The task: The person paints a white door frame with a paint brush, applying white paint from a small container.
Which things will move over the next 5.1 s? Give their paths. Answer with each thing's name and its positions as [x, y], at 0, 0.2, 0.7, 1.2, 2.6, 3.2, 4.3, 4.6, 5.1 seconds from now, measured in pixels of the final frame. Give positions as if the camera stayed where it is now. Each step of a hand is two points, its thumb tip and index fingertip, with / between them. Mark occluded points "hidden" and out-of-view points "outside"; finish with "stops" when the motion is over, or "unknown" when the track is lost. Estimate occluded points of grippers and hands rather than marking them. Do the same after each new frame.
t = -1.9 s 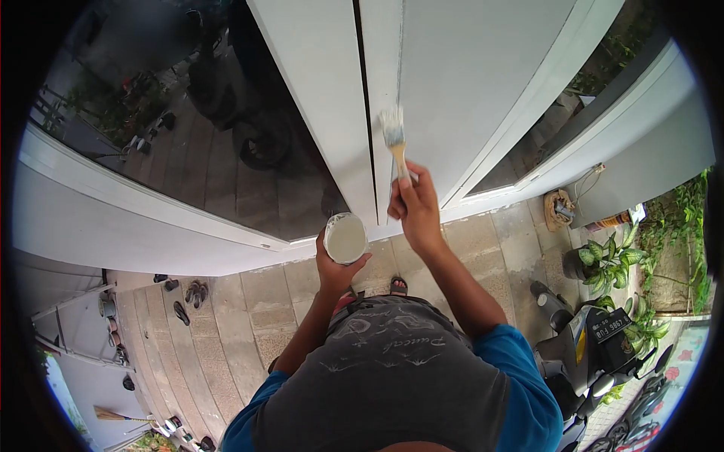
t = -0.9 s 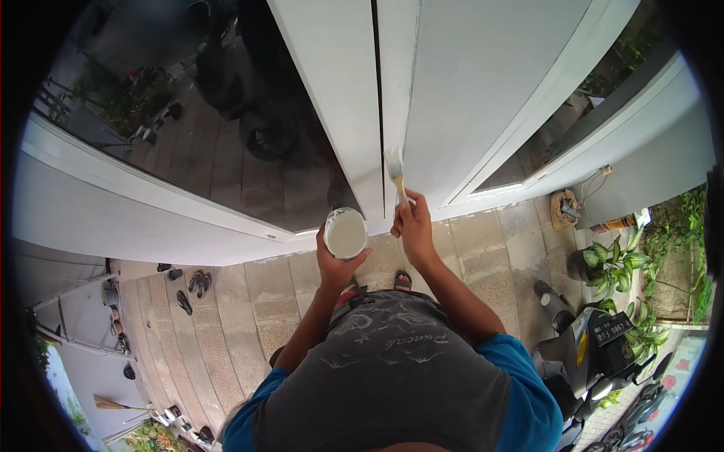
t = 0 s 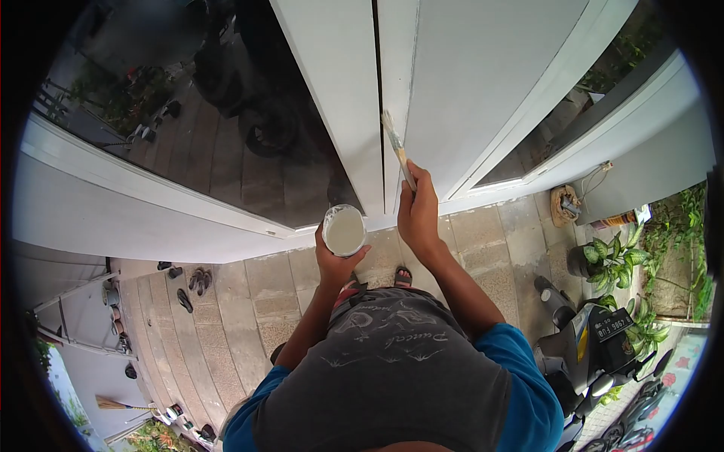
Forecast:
wooden-handled paint brush: [402, 156] [401, 167] [403, 167] [405, 162] [409, 117] [414, 135] [450, 224] [435, 230] [416, 233]
small white paint container: [344, 232] [343, 231] [341, 232] [340, 230] [347, 231] [345, 230] [387, 230] [404, 230] [398, 232]
left hand: [368, 249]/[332, 219] [367, 248]/[331, 220] [365, 247]/[328, 219] [365, 246]/[328, 219] [370, 249]/[333, 219] [368, 247]/[332, 217] [401, 250]/[372, 207] [415, 251]/[387, 206] [418, 253]/[382, 210]
right hand: [407, 185]/[411, 167] [407, 194]/[412, 176] [410, 193]/[412, 175] [409, 192]/[412, 172] [416, 150]/[411, 133] [419, 166]/[413, 149] [479, 231]/[481, 217] [447, 234]/[452, 219] [422, 238]/[424, 225]

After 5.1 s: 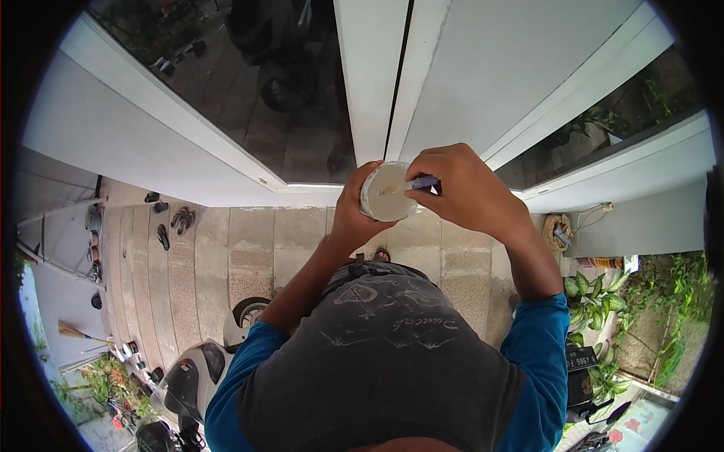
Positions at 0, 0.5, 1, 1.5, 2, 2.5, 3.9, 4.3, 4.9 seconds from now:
wooden-handled paint brush: [407, 186] [399, 190] [407, 191] [429, 186] [416, 208] [402, 186] [426, 134] [421, 148] [407, 157]
small white paint container: [389, 192] [387, 197] [389, 198] [388, 192] [374, 194] [361, 173] [354, 156] stops
left hand: [404, 219]/[378, 165] [403, 223]/[375, 170] [404, 224]/[375, 172] [402, 219]/[372, 170] [387, 218]/[359, 173] [371, 198]/[349, 154] [365, 184]/[350, 138] [359, 184]/[347, 139] unknown
right hand: [413, 193]/[417, 181] [407, 193]/[412, 184] [415, 191]/[424, 182] [439, 182]/[449, 182] [432, 215]/[439, 209] [422, 195]/[426, 188] [423, 155]/[432, 146] [418, 168]/[428, 159] [409, 174]/[410, 165]

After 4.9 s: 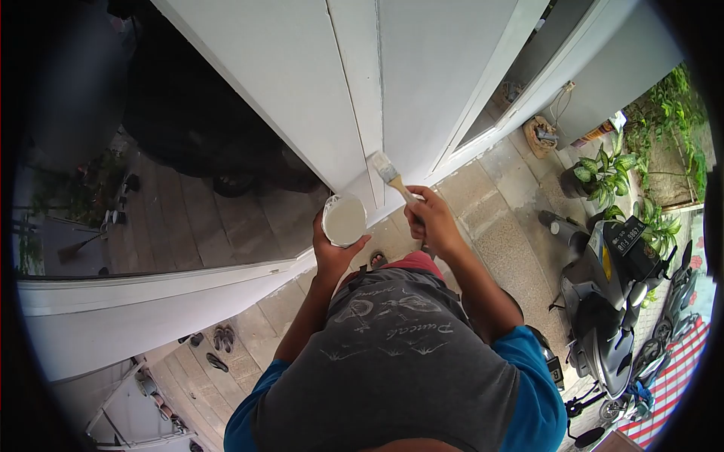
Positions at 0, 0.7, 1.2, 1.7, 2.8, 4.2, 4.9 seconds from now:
wooden-handled paint brush: [400, 188] [403, 150] [405, 149] [393, 173] [395, 190] [390, 118] [402, 140]
right hand: [412, 203]/[406, 192] [417, 172]/[406, 159] [423, 168]/[407, 155] [401, 194]/[395, 180] [403, 202]/[396, 201] [412, 158]/[387, 140] [430, 161]/[399, 159]

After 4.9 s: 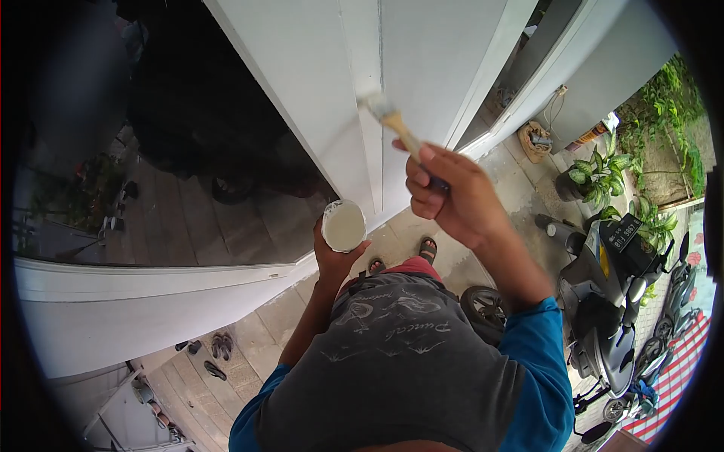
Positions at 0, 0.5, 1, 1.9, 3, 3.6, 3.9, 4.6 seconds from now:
wooden-handled paint brush: [402, 131] [395, 165] [408, 115] [422, 94] [415, 93] [392, 196] [395, 137] [391, 191]
right hand: [428, 149]/[400, 150] [404, 186]/[390, 183] [430, 152]/[400, 149] [437, 141]/[400, 136] [432, 138]/[392, 132] [400, 208]/[390, 211] [411, 174]/[387, 173] [396, 201]/[387, 205]

